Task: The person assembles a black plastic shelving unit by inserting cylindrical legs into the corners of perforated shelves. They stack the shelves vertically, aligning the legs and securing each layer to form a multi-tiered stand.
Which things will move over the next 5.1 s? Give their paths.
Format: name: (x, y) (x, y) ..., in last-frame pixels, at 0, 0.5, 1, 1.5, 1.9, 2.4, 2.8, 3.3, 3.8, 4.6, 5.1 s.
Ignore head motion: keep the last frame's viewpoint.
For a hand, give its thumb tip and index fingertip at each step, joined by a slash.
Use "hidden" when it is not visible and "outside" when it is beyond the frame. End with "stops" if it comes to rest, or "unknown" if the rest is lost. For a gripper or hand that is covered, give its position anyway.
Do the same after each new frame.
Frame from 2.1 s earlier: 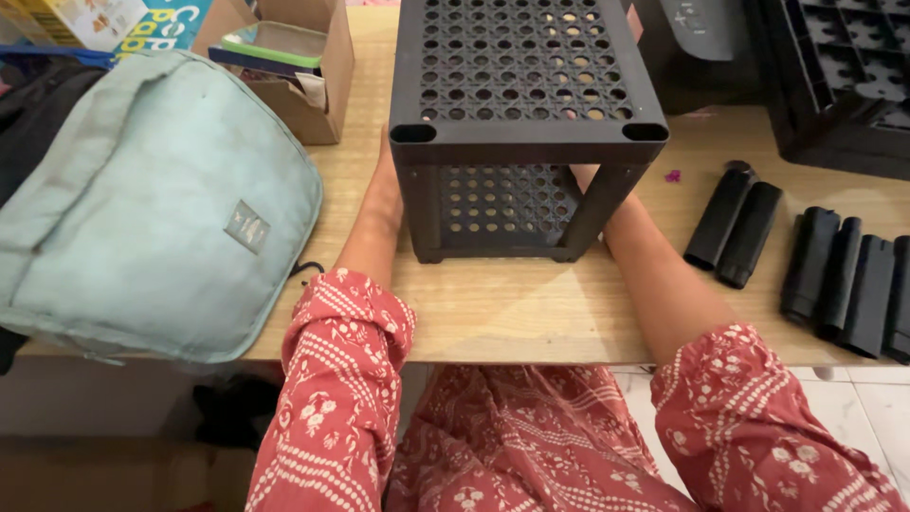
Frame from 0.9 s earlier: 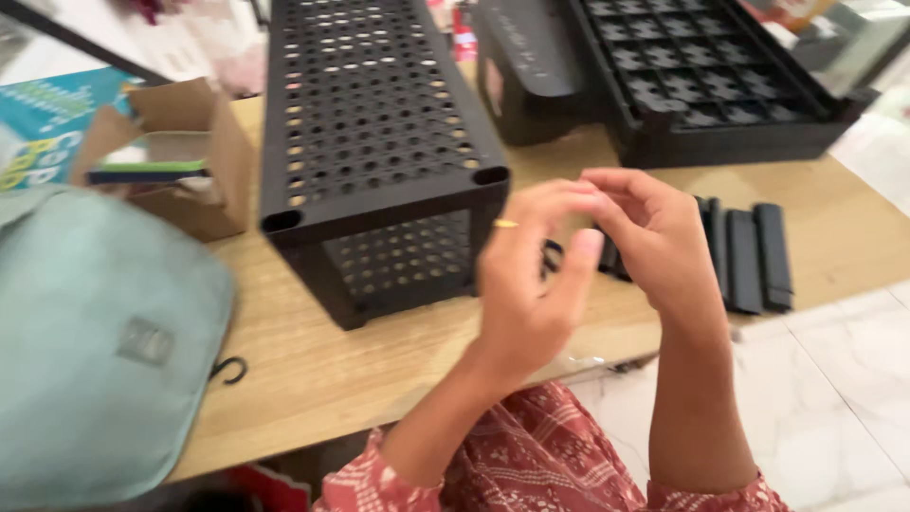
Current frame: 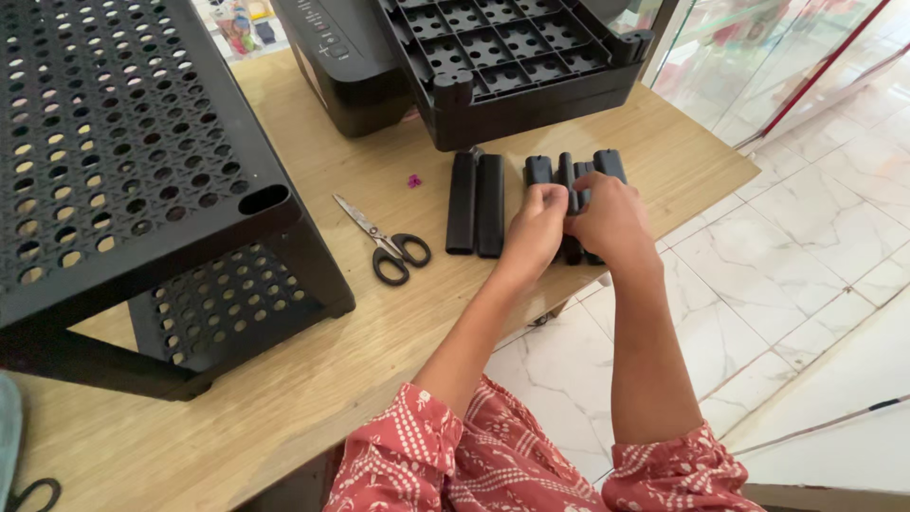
black plastic leg: (569, 206) (581, 198) (415, 90) (194, 52) (208, 66) (225, 88) (231, 91) (200, 86) stops
black plastic leg: (539, 176) (539, 176) (539, 176) (539, 176) (539, 176) (539, 176) (539, 176) (539, 176) (539, 190) (531, 224) (433, 163)
left hand: (559, 192)/(561, 194) (575, 215)/(581, 173) (390, 185)/(364, 136) (196, 143)/(145, 85) (209, 157)/(164, 107) (226, 185)/(184, 153) (239, 191)/(189, 164) (392, 182)/(305, 140) (559, 195)/(525, 172) (533, 229)/(512, 198) (444, 231)/(391, 133)
right hand: (565, 221)/(580, 188) (607, 206)/(604, 181) (412, 85)/(401, 30) (173, 98)/(138, 14) (200, 120)/(172, 47) (221, 145)/(194, 75) (232, 153)/(205, 77) (435, 154)/(426, 107) (569, 208)/(556, 195) (546, 252)/(531, 209) (465, 240)/(471, 83)

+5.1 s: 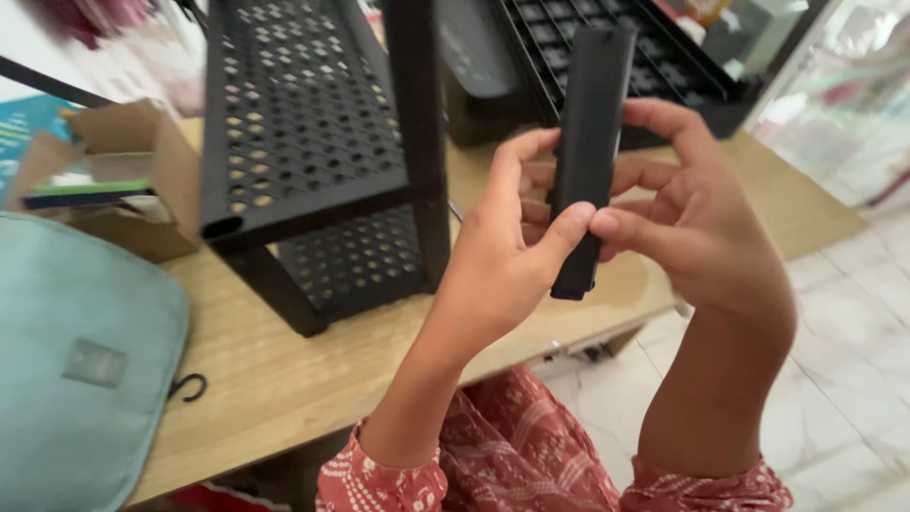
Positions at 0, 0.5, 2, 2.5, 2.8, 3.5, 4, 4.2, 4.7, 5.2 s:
black plastic leg: (589, 159) (140, 6) (168, 135) (179, 137) (172, 140) (131, 154) stops
black perforated shelf panel: (633, 50) (633, 50) (633, 50) (633, 50) (633, 50) (633, 50) (633, 50) outside outside outside
left hand: (584, 210)/(554, 137) (167, 109)/(104, 18) (190, 209)/(168, 170) (192, 214)/(178, 178) (187, 213)/(172, 177) (456, 112)/(428, 32) (531, 75)/(527, 74) (524, 79)/(522, 75) (533, 122)/(533, 102) (538, 128)/(546, 100)
right hand: (599, 219)/(620, 111) (180, 114)/outside (189, 208)/(177, 157) (209, 214)/(200, 167) (205, 213)/(195, 168) (494, 23)/outside (566, 126)/(580, 87) (560, 129)/(568, 99) (565, 114)/(574, 87) (578, 69)/(588, 46)

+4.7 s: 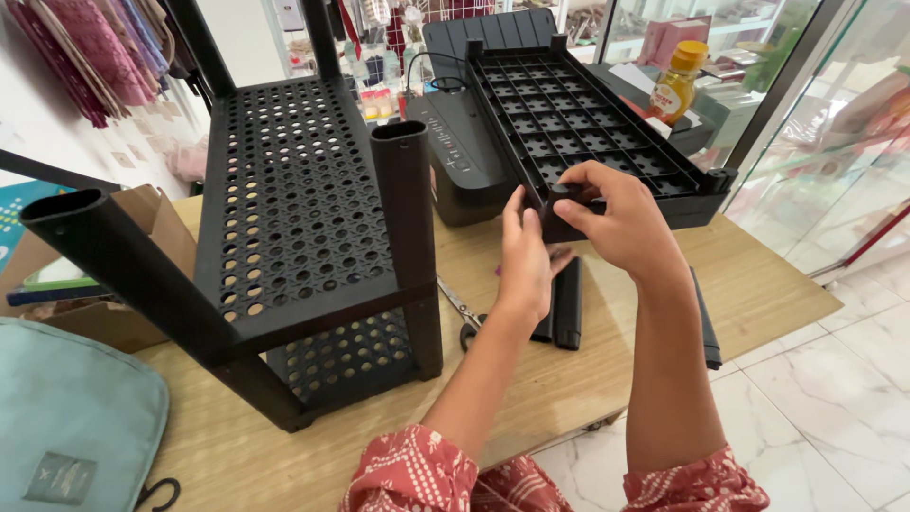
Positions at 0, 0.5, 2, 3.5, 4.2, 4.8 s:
black perforated shelf panel: (572, 121) (576, 112) (577, 95) outside outside outside
left hand: (528, 212)/(526, 191) (533, 216)/(538, 189) (536, 208)/(523, 174) (580, 109)/(528, 89) outside outside
right hand: (561, 209)/(567, 184) (571, 173)/(579, 152) (578, 135)/(591, 112) outside outside outside

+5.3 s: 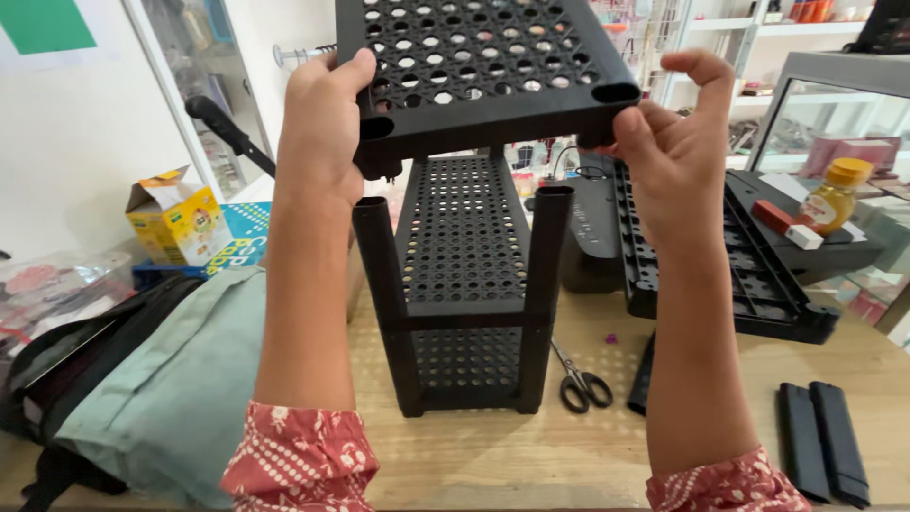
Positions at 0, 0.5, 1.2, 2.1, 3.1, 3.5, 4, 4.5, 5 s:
black perforated shelf panel: (476, 54) (452, 70) (452, 104) (444, 116) (446, 116) (446, 119) (443, 124) (441, 117) (441, 125)
left hand: (365, 52)/(382, 49) (358, 92)/(370, 87) (371, 121)/(384, 118) (342, 133)/(369, 115) (369, 176)/(367, 141) (382, 189)/(368, 152) (426, 219)/(372, 172) (423, 219)/(369, 172) (416, 219)/(367, 179)
right hand: (631, 113)/(646, 66) (575, 139)/(570, 121) (569, 154)/(560, 141) (564, 157)/(561, 146) (565, 159)/(561, 152) (565, 158)/(561, 151) (597, 167)/(562, 168) (612, 184)/(566, 170) (600, 180)/(567, 184)

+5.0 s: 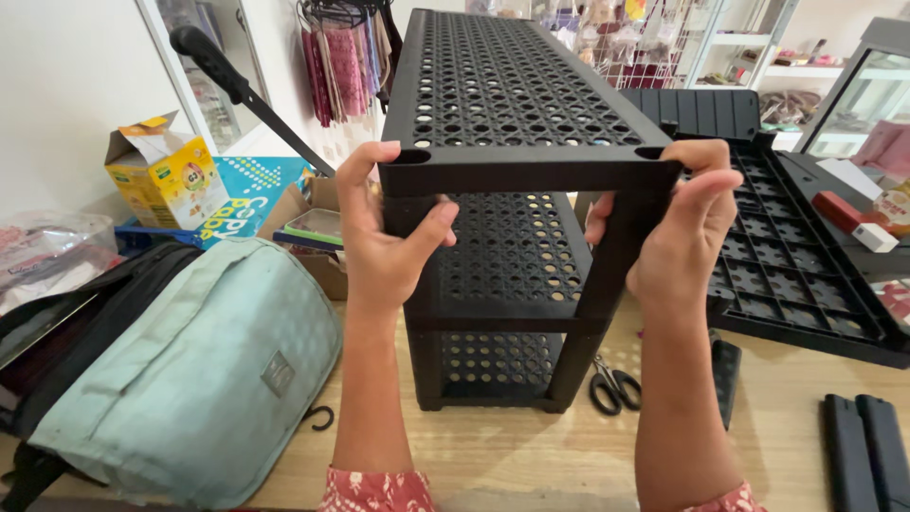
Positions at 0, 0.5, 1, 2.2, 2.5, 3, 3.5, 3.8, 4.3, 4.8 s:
black plastic shelving unit: (502, 282) (502, 282) (502, 282) (502, 278) (480, 270) (455, 260) (439, 248) (436, 247) (444, 252) (481, 267)
black plastic leg: (616, 262) (616, 262) (616, 262) (610, 248) (572, 255) (484, 271) (463, 259) (464, 257) (484, 264) (569, 266)
black plastic leg: (418, 265) (418, 265) (418, 265) (408, 256) (369, 247) (300, 240) (288, 236) (289, 235) (301, 238) (361, 252)
black perforated shelf panel: (500, 82) (498, 83) (501, 87) (498, 82) (483, 80) (448, 91) (422, 87) (425, 89) (437, 86) (488, 88)
left hand: (453, 209)/(393, 153) (441, 190)/(400, 147) (442, 196)/(403, 168) (439, 297)/(402, 283) (400, 285)/(364, 268) (330, 276)/(306, 259) (493, 357)/(413, 332) (500, 341)/(454, 322) (515, 341)/(476, 315) (543, 347)/(486, 312)
right hand: (729, 175)/(660, 174) (712, 183)/(650, 167) (721, 189)/(654, 175) (554, 217)/(546, 213) (548, 220)/(548, 208) (514, 242)/(506, 235) (558, 220)/(538, 230) (523, 266)/(515, 273) (508, 281)/(496, 284) (574, 219)/(558, 221)

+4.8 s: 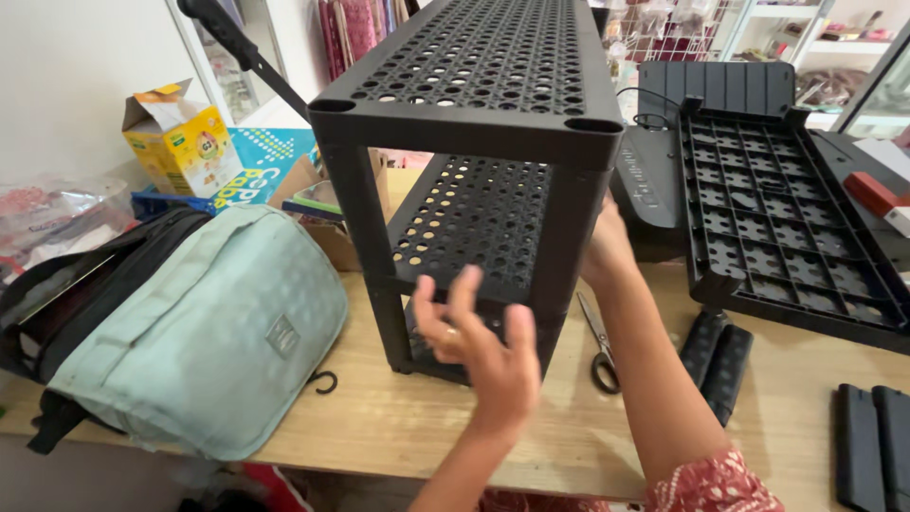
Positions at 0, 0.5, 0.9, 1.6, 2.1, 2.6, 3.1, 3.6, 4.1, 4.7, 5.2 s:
black plastic shelving unit: (476, 235) (473, 229) (468, 235) (461, 235) (472, 226) (471, 225) (457, 206) (459, 194) (450, 190) (457, 180) (457, 123)
black plastic leg: (566, 239) (560, 230) (553, 236) (550, 244) (555, 238) (535, 235) (430, 216) (410, 232) (407, 239) (387, 213) (358, 120)
black plastic leg: (358, 213) (358, 200) (359, 208) (361, 207) (354, 204) (342, 206) (288, 184) (282, 182) (269, 185) (270, 169) (239, 78)
black perforated shelf panel: (491, 57) (484, 40) (486, 44) (485, 52) (484, 61) (473, 65) (429, 49) (436, 53) (392, 68) (412, 43) hidden
left hand: (521, 306)/(468, 270) (259, 126)/(269, 92) (291, 95)/(342, 63) (304, 130)/(316, 101) (572, 286)/(503, 240) (555, 287)/(526, 263) (468, 272)/(435, 240) (455, 272)/(425, 255) (451, 261)/(403, 241) (427, 258)/(388, 219) (401, 199)/(357, 153)
right hand: (572, 192)/(557, 194) (613, 40)/(582, 27) (591, 63)/(580, 23) (608, 64)/(598, 30) (597, 161)/(616, 157) (561, 191)/(552, 185) (518, 188)/(514, 181) (599, 148)/(595, 161) (586, 117)/(570, 124) (576, 119)/(575, 116) (603, 67)/(604, 69)

